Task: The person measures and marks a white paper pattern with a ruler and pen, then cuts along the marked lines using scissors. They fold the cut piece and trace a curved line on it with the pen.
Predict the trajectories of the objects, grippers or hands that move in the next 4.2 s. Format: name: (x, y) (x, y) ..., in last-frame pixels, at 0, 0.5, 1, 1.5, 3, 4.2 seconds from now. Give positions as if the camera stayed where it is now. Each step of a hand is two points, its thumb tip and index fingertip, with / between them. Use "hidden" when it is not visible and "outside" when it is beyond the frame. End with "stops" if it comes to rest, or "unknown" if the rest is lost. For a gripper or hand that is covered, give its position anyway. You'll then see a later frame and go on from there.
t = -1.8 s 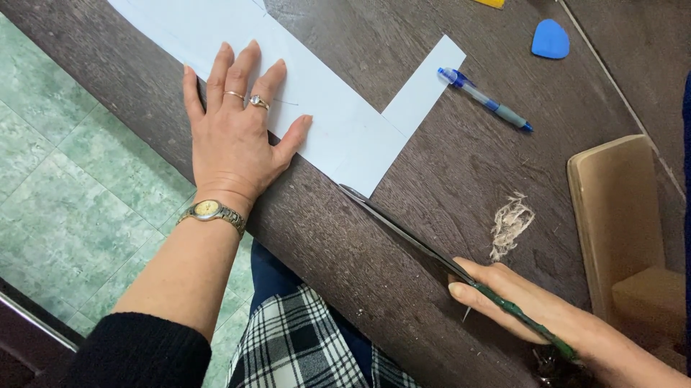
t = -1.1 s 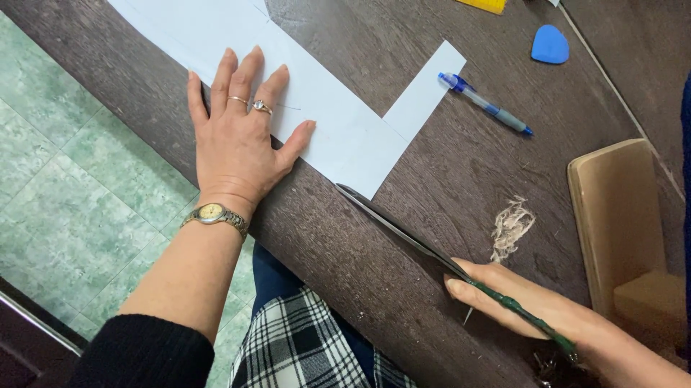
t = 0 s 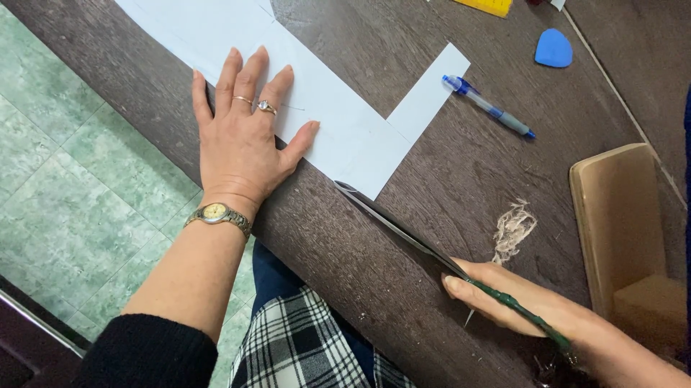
green-handled tailor scissors: (453, 267) (452, 267) (488, 285) (499, 262) (477, 281) (450, 269)
left hand: (314, 123)/(288, 71) (315, 122)/(289, 71) (315, 123)/(289, 71) (345, 178)/(323, 155) (318, 118)/(309, 78) (318, 118)/(309, 78)
right hand: (448, 285)/(446, 302) (446, 284)/(468, 303) (489, 311)/(489, 317) (491, 274)/(492, 293) (494, 307)/(464, 304) (450, 291)/(448, 302)

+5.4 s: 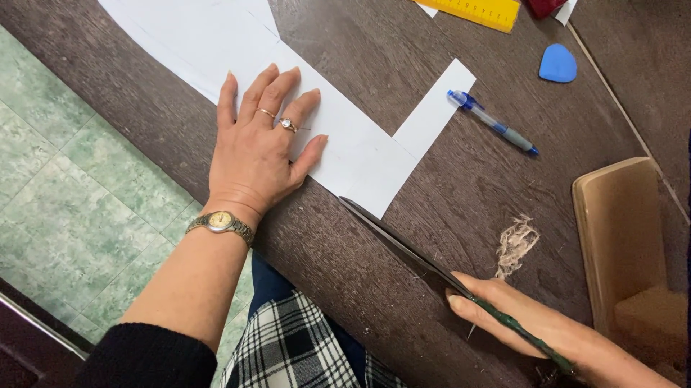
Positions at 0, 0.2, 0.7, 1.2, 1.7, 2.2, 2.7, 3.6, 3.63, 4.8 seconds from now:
green-handled tailor scissors: (453, 283) (452, 283) (449, 283) (454, 285) (543, 295) (552, 305) (561, 257) (579, 199) (575, 200) (570, 196)
left hand: (324, 136)/(313, 95) (324, 136)/(313, 95) (324, 136)/(313, 95) (325, 136)/(314, 95) (322, 138)/(314, 97) (329, 142)/(315, 96) (331, 143)/(315, 95) (339, 158)/(315, 95) stops
right hand: (449, 301)/(453, 314) (448, 300)/(462, 315) (448, 299)/(466, 315) (449, 301)/(468, 313) (545, 308)/(499, 332) (541, 298)/(495, 344) (525, 271)/(484, 287) (506, 245)/(507, 261) stops

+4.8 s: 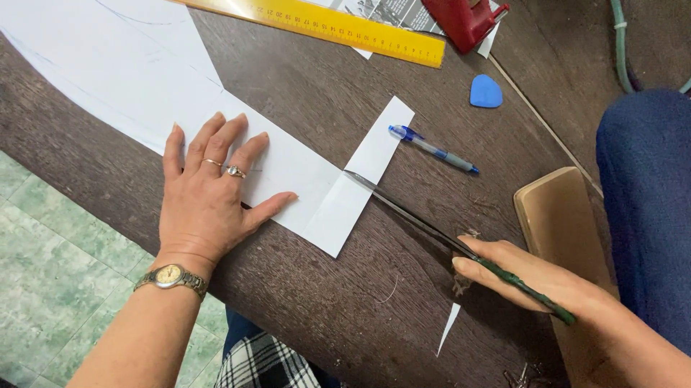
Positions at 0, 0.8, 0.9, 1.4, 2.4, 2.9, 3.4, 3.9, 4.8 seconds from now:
green-handled tailor scissors: (457, 247) (456, 245) (456, 245) (456, 246) (504, 278) (520, 279) stops
rectangular white paper strip: hidden hidden (379, 142) (379, 142) (379, 142) (379, 142) (366, 118) (486, 265) (479, 266)
thin triangular paper scrap: (449, 324) (449, 324) (449, 324) (449, 324) (449, 324) (449, 324) (449, 324) (464, 312) (495, 286)
left hand: (291, 196)/(261, 139) (291, 196)/(261, 137) (291, 196)/(261, 137) (293, 196)/(263, 139) (281, 199)/(255, 142) (268, 193)/(259, 139) (262, 187)/(266, 139) (252, 183)/(261, 138) (252, 181)/(259, 139)
right hand: (455, 266)/(460, 275) (453, 263)/(471, 275) (452, 264)/(465, 273) (451, 265)/(470, 276) (492, 314)/(516, 287) (480, 262)/(496, 245) (363, 165)/(375, 134) (462, 291)/(481, 277) (453, 295)/(464, 288)

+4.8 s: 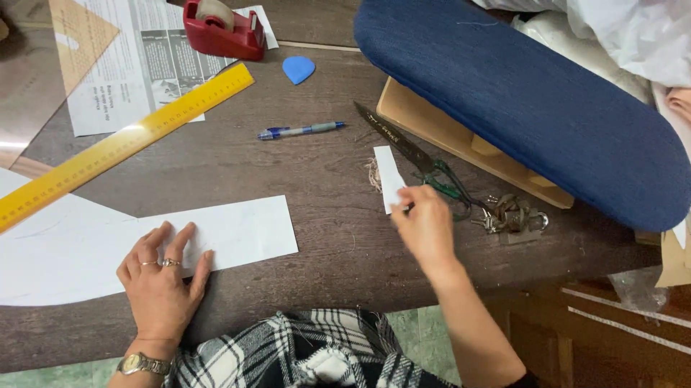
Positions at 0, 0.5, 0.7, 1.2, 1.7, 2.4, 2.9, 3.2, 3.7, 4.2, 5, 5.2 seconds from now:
large white paper pattern: (103, 253) (103, 253) (103, 253) (103, 253) (103, 253) (103, 253) (103, 253) (100, 246) (108, 233) (94, 231) (167, 194) (181, 214)
long yellow ruler: (108, 152) (108, 152) (108, 152) (108, 152) (108, 152) (72, 171) (77, 176) (52, 128) (87, 95) (73, 93) stops
left hand: (208, 254)/(188, 228) (208, 255)/(188, 229) (208, 255)/(188, 229) (212, 252)/(195, 226) (200, 249)/(193, 221) (81, 201)/(59, 176) (73, 194)/(59, 170) (54, 137)/(57, 123) (79, 108)/(60, 75) (138, 278)/(172, 283) (128, 212)/(91, 166) (100, 204)/(81, 174)
right hand: (392, 208)/(396, 197) (365, 228)/(365, 226) (399, 185)/(395, 184) (330, 200)/(328, 193) (300, 191)/(293, 187) (315, 191)/(309, 188) (299, 201)/(294, 194) (267, 205)/(261, 190) (259, 212)/(254, 193) (263, 198)/(265, 200) (228, 248)/(221, 220) (238, 247)/(237, 241)

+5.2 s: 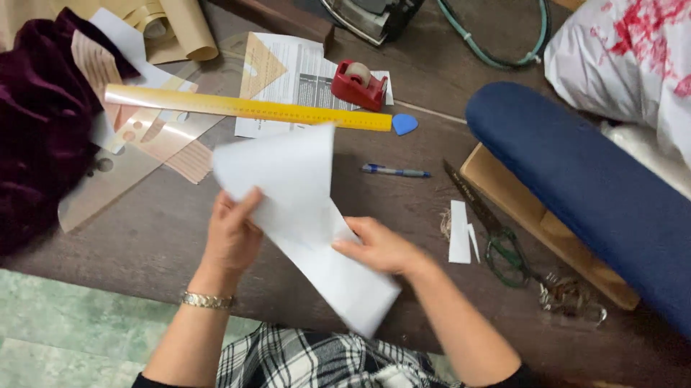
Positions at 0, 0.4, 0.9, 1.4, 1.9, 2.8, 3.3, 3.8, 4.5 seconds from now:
large white paper pattern: (299, 212) (266, 184) (259, 185) (254, 178) stops
left hand: (257, 189)/(249, 165) (202, 159)/(194, 153) (261, 241)/(270, 203) (279, 239)/(300, 198) (278, 236)/(298, 198) (282, 227)/(290, 207) (288, 219)/(286, 213) (289, 214)/(290, 211) (286, 213)/(292, 205)
right hand: (332, 250)/(330, 245) (343, 219)/(343, 202) (296, 244)/(306, 206) (301, 243)/(306, 205) (300, 237)/(304, 205) (299, 232)/(296, 214) (300, 223)/(297, 220) (301, 219)/(302, 211) (303, 221)/(305, 217)

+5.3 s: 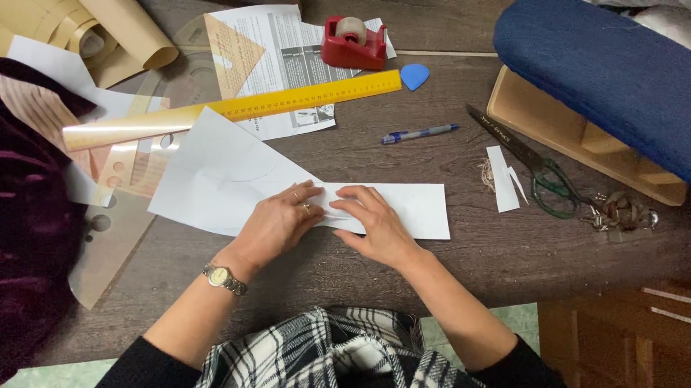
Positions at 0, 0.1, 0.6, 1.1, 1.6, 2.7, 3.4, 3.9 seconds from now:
left hand: (316, 218)/(318, 215) (314, 218)/(316, 214) (323, 230)/(326, 208) (323, 225)/(328, 214) (320, 218)/(328, 211) (335, 225)/(336, 211) (332, 219)/(330, 216) (332, 214)/(329, 216)
right hand: (342, 230)/(333, 211) (348, 236)/(331, 209) (341, 228)/(333, 209) (343, 223)/(334, 211) (334, 226)/(332, 210) (349, 218)/(339, 209) (342, 224)/(339, 211) (344, 219)/(340, 212)

